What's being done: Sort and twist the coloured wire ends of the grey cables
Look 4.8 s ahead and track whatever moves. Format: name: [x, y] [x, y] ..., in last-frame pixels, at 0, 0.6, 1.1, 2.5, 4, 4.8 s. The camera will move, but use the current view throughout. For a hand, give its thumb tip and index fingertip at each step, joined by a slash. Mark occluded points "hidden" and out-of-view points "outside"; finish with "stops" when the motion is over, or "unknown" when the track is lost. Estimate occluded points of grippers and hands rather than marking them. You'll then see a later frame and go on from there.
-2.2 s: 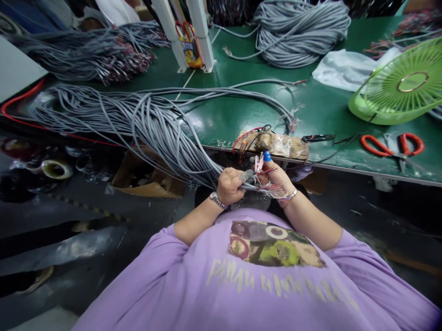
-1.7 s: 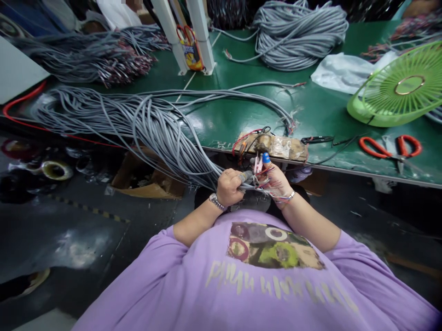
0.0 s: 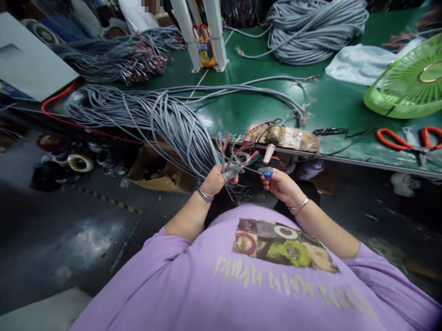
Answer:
bunch of grey cables with coloured wire ends: [231, 167] [244, 172] [243, 174] [234, 172] [216, 171] [230, 181]
left hand: [239, 170]/[237, 176] [251, 182]/[251, 175] [251, 185]/[251, 178] [245, 178]/[238, 175] [222, 174]/[225, 175] [235, 189]/[237, 189]
right hand: [265, 175]/[266, 173] [282, 176]/[278, 168] [276, 173]/[274, 173] [281, 172]/[279, 166] [229, 177]/[226, 173] [239, 165]/[244, 167]

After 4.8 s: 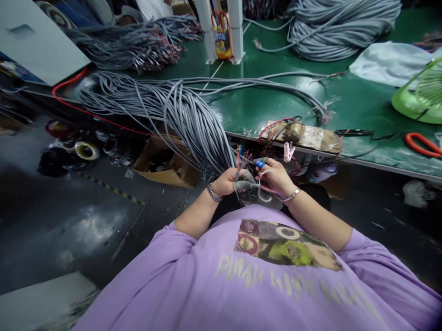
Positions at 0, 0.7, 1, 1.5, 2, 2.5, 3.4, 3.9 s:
bunch of grey cables with coloured wire ends: [244, 178] [249, 173] [249, 170] [244, 169] [250, 179] [255, 181] [256, 159] [265, 159]
left hand: [251, 186]/[251, 187] [258, 178]/[257, 174] [255, 173]/[253, 172] [251, 172]/[248, 172] [257, 187]/[256, 184] [261, 193]/[257, 189] [267, 164]/[268, 161] [276, 163]/[275, 164]
right hand: [254, 162]/[258, 165] [260, 173]/[267, 183] [255, 183]/[262, 189] [265, 179]/[271, 186] [269, 184]/[271, 175] [266, 186]/[269, 181] [290, 149]/[283, 160] [297, 136]/[284, 155]

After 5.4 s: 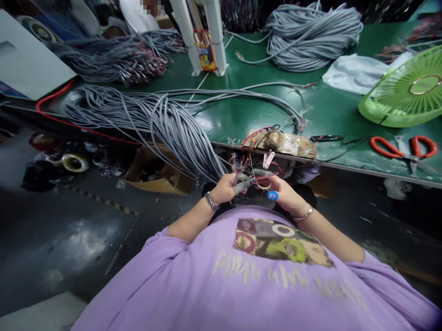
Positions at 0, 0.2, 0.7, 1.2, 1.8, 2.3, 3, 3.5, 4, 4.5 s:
bunch of grey cables with coloured wire ends: [242, 178] [244, 181] [234, 174] [253, 170] [256, 174] [255, 178] [221, 175] [243, 173] [254, 173] [254, 177]
left hand: [251, 185]/[246, 188] [253, 188]/[250, 189] [246, 183]/[249, 184] [253, 173]/[251, 176] [251, 177]/[257, 171] [250, 181]/[259, 174] [230, 174]/[235, 175] [250, 178]/[248, 178] [254, 175]/[252, 177] [252, 179]/[252, 181]
right hand: [266, 193]/[255, 178] [258, 185]/[255, 185] [274, 183]/[272, 184] [274, 149]/[267, 162] [274, 144]/[267, 159] [278, 145]/[267, 160] [276, 154]/[268, 166] [272, 152]/[267, 162] [272, 145]/[266, 158] [279, 148]/[265, 160]

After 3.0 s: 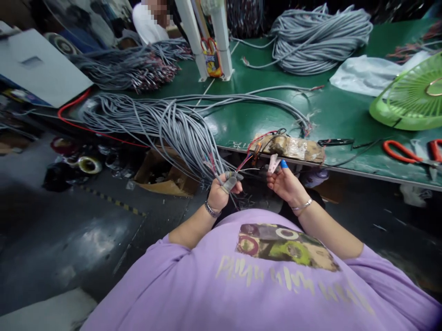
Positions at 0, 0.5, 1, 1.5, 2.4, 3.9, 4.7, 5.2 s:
bunch of grey cables with coloured wire ends: [227, 179] [248, 178] [260, 177] [260, 182] [234, 186] [246, 189] [234, 193] [241, 193]
left hand: [235, 178]/[240, 179] [255, 182]/[253, 182] [259, 180]/[258, 181] [258, 184]/[257, 186] [241, 183]/[244, 187] [254, 179]/[250, 181] [240, 191]/[238, 197] [246, 195]/[245, 199]
right hand: [282, 158]/[274, 170] [278, 156]/[273, 167] [278, 150]/[272, 162] [285, 152]/[271, 164] [270, 168]/[265, 175] [254, 205]/[249, 203] [255, 188]/[256, 178] [255, 197]/[249, 190]

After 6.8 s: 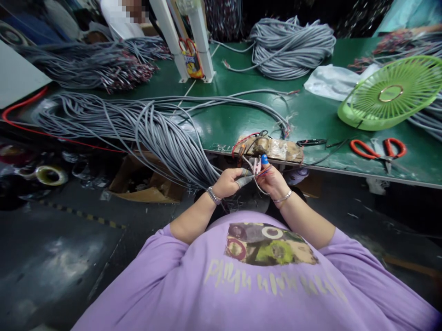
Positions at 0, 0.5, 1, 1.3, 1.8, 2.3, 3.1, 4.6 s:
bunch of grey cables with coloured wire ends: [247, 177] [249, 178] [250, 183] [247, 191] [243, 182] [248, 177] [238, 186] [245, 177]
left hand: [253, 180]/[252, 179] [254, 181]/[254, 179] [257, 187]/[256, 187] [250, 199]/[250, 198] [248, 185]/[248, 183] [256, 181]/[254, 181] [242, 192]/[243, 190] [247, 178]/[243, 177]
right hand: [264, 152]/[254, 163] [262, 152]/[257, 163] [268, 154]/[257, 165] [269, 157]/[258, 169] [261, 153]/[255, 167] [261, 151]/[254, 164] [259, 175]/[254, 175] [264, 155]/[257, 170]

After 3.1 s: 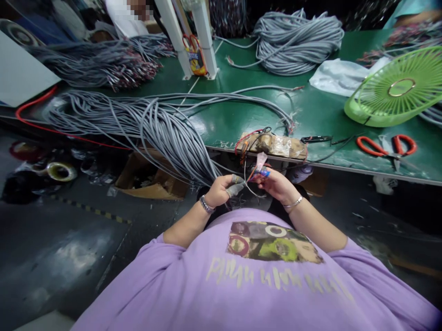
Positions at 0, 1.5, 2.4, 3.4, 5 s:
bunch of grey cables with coloured wire ends: [241, 182] [247, 172] [249, 185] [212, 192] [225, 220]
small bunch of grey cables with coloured wire ends: [266, 102] [266, 102] [266, 102] [266, 102] [275, 158]
left hand: [244, 188]/[245, 187] [250, 174]/[246, 173] [250, 186]/[245, 187] [230, 184]/[234, 181] [267, 152]/[273, 149]
right hand: [262, 171]/[257, 172] [267, 151]/[260, 167] [271, 151]/[260, 164] [296, 157]/[298, 166] [326, 134]/[323, 139]

